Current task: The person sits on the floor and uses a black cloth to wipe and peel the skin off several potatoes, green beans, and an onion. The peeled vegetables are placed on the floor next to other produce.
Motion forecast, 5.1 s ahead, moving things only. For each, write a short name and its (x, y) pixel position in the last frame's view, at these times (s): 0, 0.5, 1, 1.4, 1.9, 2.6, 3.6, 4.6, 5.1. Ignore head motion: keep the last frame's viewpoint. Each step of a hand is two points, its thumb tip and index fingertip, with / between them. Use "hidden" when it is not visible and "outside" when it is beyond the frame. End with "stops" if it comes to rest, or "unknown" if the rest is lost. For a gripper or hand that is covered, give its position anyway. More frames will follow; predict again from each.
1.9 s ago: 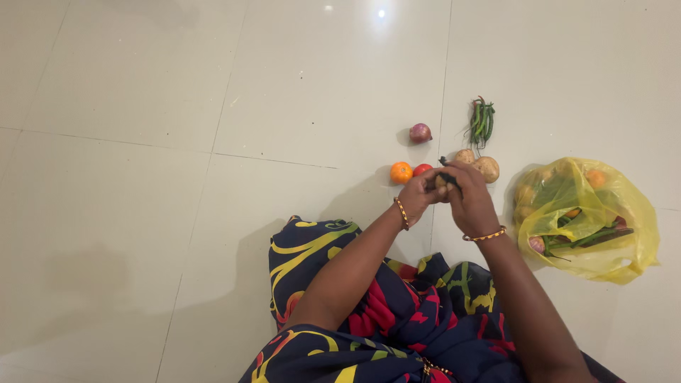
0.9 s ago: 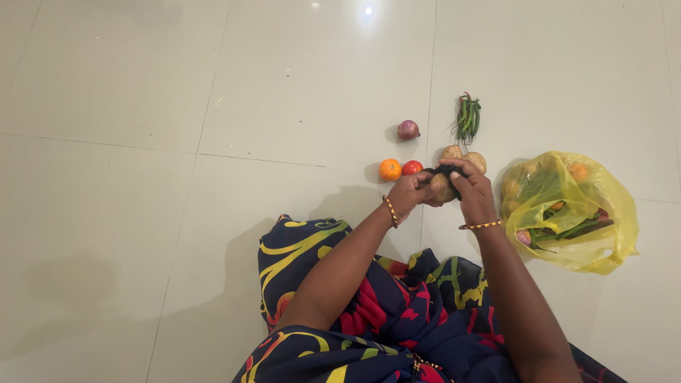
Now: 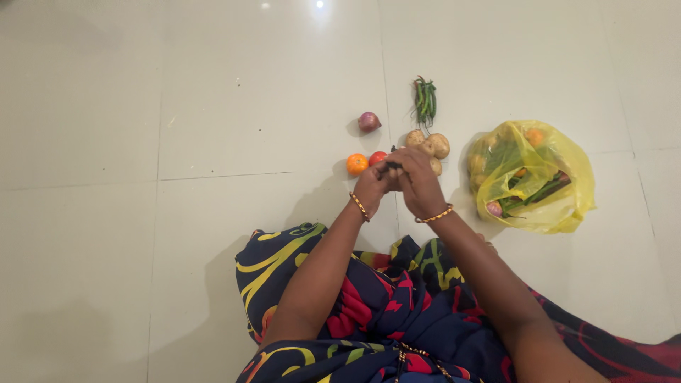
black cloth: (394, 165) (405, 156) (398, 163) (409, 159) (396, 162) (399, 161) (394, 165) (395, 149) (413, 154)
left hand: (395, 170)/(401, 166) (395, 169)/(400, 163) (393, 168)/(399, 164) (395, 170)/(401, 163) (393, 169)/(399, 165) (394, 171)/(399, 166) (401, 175)/(396, 153) (395, 171)/(389, 155) (394, 170)/(388, 159)
right hand: (397, 170)/(390, 160) (410, 163)/(401, 149) (400, 169)/(394, 155) (413, 160)/(402, 147) (400, 170)/(394, 155) (403, 168)/(397, 153) (396, 171)/(391, 158) (392, 175)/(385, 164) (415, 162)/(409, 143)

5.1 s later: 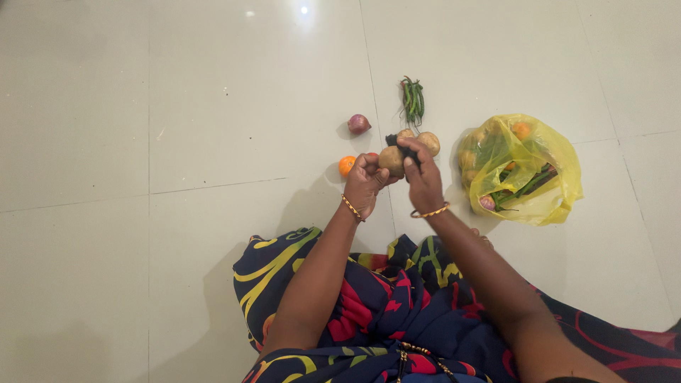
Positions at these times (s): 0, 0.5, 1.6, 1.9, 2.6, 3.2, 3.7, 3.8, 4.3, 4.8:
black cloth: (405, 152) (400, 157) (393, 161) (386, 144) (403, 150) (386, 145) (401, 158) (402, 159) (404, 158) (407, 162)
right hand: (408, 160)/(401, 142) (401, 166)/(393, 147) (392, 170)/(386, 152) (387, 173)/(377, 157) (405, 162)/(396, 145) (386, 178)/(375, 161) (400, 168)/(392, 151) (401, 168)/(393, 151) (407, 166)/(398, 148) (395, 173)/(387, 154)

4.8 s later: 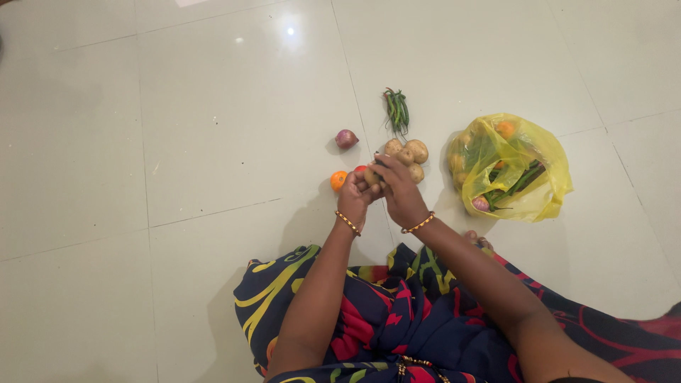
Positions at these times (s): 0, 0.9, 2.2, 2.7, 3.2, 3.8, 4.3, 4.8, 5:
brown potato: (373, 176) (389, 176) (433, 171) stops
black cloth: (394, 172) (400, 178) (445, 164) (524, 194) (492, 213) (489, 203) (485, 209) (498, 205) (507, 209)
left hand: (379, 185)/(372, 173) (376, 180)/(377, 182) (383, 186)/(381, 182) (383, 188)/(381, 183) (389, 191)/(385, 187) stops
right hand: (383, 184)/(373, 166) (383, 190)/(385, 165) (444, 165)/(438, 158) (534, 162)/(542, 168) (485, 193)/(495, 193) (491, 174)/(515, 163) (486, 193)/(507, 172) (501, 184)/(514, 176) (508, 187)/(518, 182)

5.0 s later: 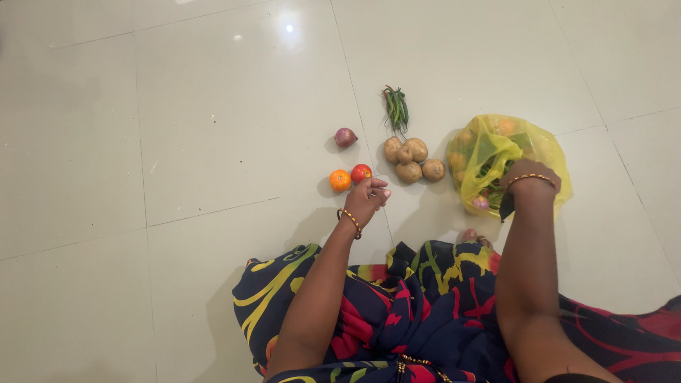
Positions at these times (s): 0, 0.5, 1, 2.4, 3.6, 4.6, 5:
black cloth: (505, 205) (510, 218) hidden (398, 205) (383, 216) (384, 176) (403, 168)
long green bean pod: hidden (483, 169) (424, 193) (375, 175) (362, 173) (373, 165) (394, 178)
left hand: (389, 193)/(385, 187) (391, 192)/(390, 184) (393, 188)/(407, 201) (377, 179)/(384, 176) (359, 169)/(366, 163) (371, 169)/(377, 175) (392, 186)/(390, 178)
right hand: (507, 184)/(516, 178) (477, 183)/(475, 180) (405, 223)/(390, 204) (383, 174)/(389, 170) (373, 187)/(376, 185) (386, 181)/(378, 162) (394, 174)/(402, 156)

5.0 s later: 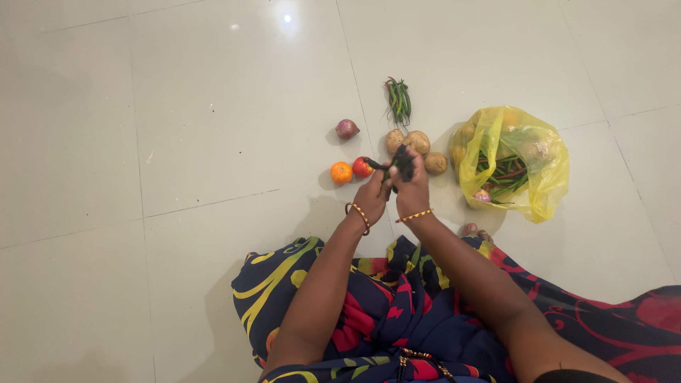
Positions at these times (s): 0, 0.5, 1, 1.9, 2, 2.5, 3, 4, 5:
black cloth: (401, 163) (408, 158) (389, 166) (457, 122) (440, 129) (384, 163) (381, 163) (396, 151) (394, 152)
long green bean pod: (392, 173) (395, 170) (377, 166) (363, 157) (364, 157) (371, 155) (367, 152) hidden hidden
left hand: (390, 181)/(388, 173) (389, 181)/(392, 187) (377, 177)/(381, 185) (362, 170)/(368, 182) (363, 169)/(369, 181) (370, 171)/(376, 181) (366, 169)/(371, 180) (384, 177)/(383, 196) (382, 176)/(382, 198)
right hand: (392, 169)/(401, 151) (401, 158)/(412, 142) (382, 172)/(389, 153) (451, 130)/(473, 111) (441, 136)/(453, 116) (382, 172)/(385, 148) (376, 173)/(378, 152) (388, 160)/(401, 134) (386, 156)/(398, 137)

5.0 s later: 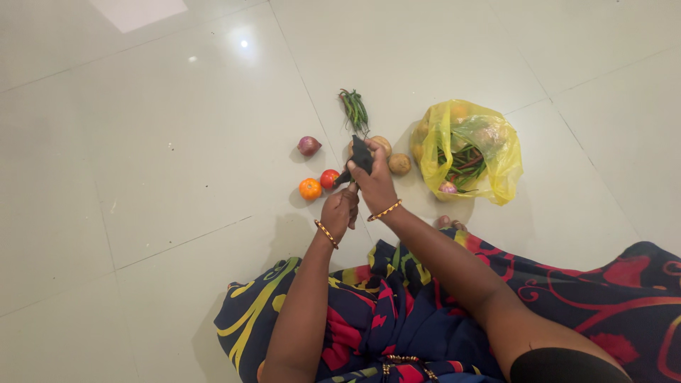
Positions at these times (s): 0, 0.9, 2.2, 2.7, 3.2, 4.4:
black cloth: (359, 159) (356, 163) (338, 167) (337, 167) (346, 161) (349, 163)
left hand: (351, 184)/(355, 205) (352, 184)/(358, 199) (334, 185)/(342, 185) (334, 181)/(343, 194) (346, 179)/(355, 192) (344, 183)/(351, 194)
right hand: (351, 164)/(361, 143) (350, 170)/(353, 155) (334, 188)/(341, 154) (336, 186)/(339, 151) (343, 173)/(347, 144) (346, 176)/(349, 151)

